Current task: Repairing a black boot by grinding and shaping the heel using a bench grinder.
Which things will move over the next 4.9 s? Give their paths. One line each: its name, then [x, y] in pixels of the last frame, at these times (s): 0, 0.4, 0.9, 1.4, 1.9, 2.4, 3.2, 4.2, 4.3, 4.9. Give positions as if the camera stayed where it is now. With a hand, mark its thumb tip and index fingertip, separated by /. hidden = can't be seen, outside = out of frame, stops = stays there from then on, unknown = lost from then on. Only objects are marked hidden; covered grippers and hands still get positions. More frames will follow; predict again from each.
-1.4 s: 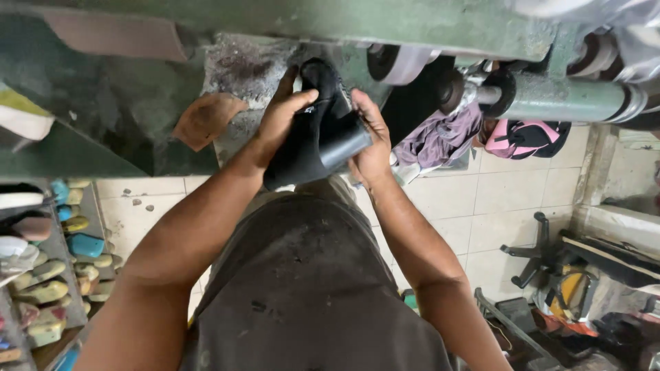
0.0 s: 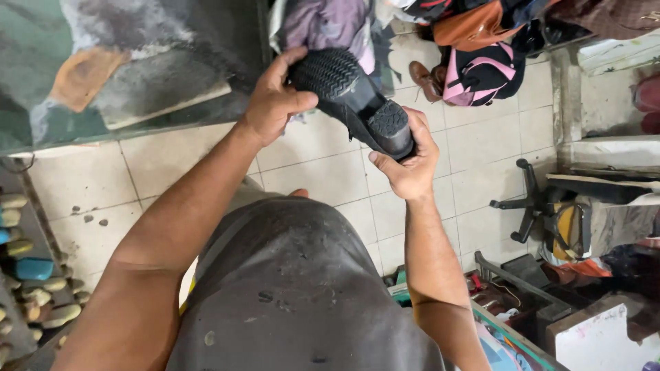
black heeled ankle boot: [351, 101] [435, 71] [502, 24] [509, 2] outside outside outside outside outside outside
left hand: [312, 96]/[305, 49] [386, 84]/[375, 57] [467, 16]/[460, 11] outside outside outside outside [465, 12]/outside [463, 11]/outside outside
right hand: [371, 151]/[397, 110] [472, 92]/[493, 49] [531, 46]/outside [542, 8]/outside outside outside outside outside outside outside

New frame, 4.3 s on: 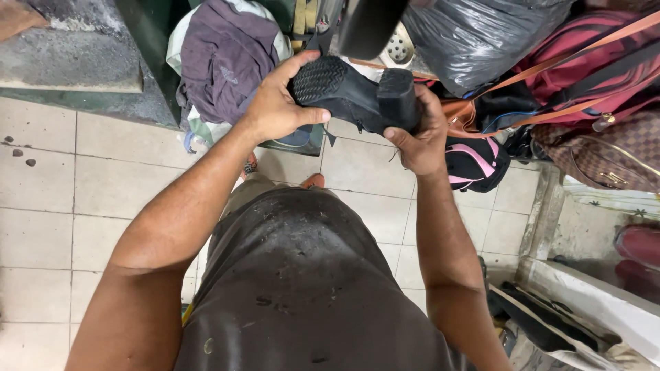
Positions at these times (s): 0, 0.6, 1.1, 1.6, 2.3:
black heeled ankle boot: [358, 97] [344, 89] [346, 89] [345, 87] [363, 129]
left hand: [329, 116]/[319, 54] [316, 82]/[295, 44] [327, 68]/[299, 42] [329, 61]/[301, 37] [333, 108]/[330, 91]
right hand: [388, 132]/[412, 87] [370, 120]/[391, 84] [378, 106]/[386, 80] [377, 100]/[380, 78] [382, 173]/[416, 142]

